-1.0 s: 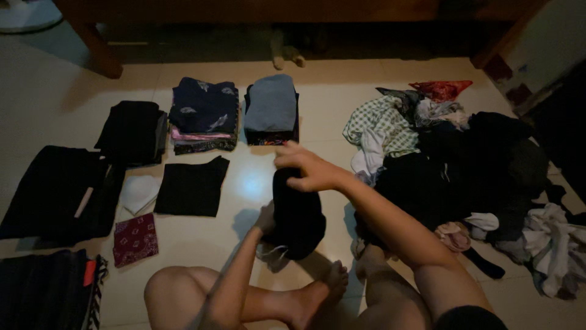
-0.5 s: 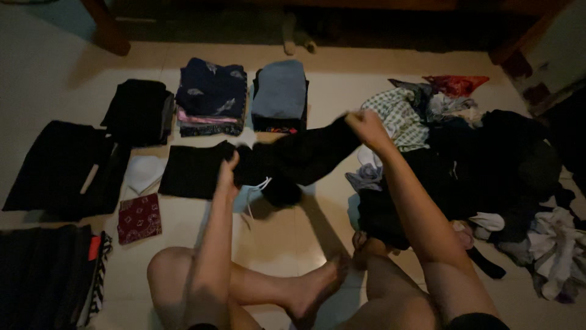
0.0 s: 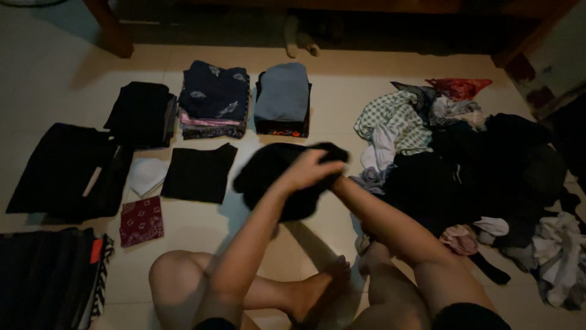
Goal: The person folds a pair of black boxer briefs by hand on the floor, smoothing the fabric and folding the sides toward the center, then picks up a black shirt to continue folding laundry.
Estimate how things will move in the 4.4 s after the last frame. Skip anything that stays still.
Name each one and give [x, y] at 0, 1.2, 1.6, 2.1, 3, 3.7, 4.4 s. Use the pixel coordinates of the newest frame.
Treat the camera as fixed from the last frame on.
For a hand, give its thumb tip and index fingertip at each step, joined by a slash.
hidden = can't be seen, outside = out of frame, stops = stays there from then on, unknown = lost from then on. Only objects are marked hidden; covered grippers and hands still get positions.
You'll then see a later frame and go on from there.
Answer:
black boxer briefs: [284, 179] [272, 187] [295, 197] [264, 122] [283, 158] [312, 181] [291, 167]
left hand: [339, 167]/[339, 163] [305, 170]/[294, 150] [268, 166]/[281, 142] [191, 120]/[193, 110] [214, 131]/[213, 113] [310, 140]/[314, 125] [277, 139]/[278, 128]
right hand: [301, 164]/[293, 168] [314, 131]/[304, 134] [314, 177]/[312, 177] [336, 128]/[342, 117] [360, 113]/[361, 99] [311, 135]/[308, 135] [309, 133]/[310, 121]

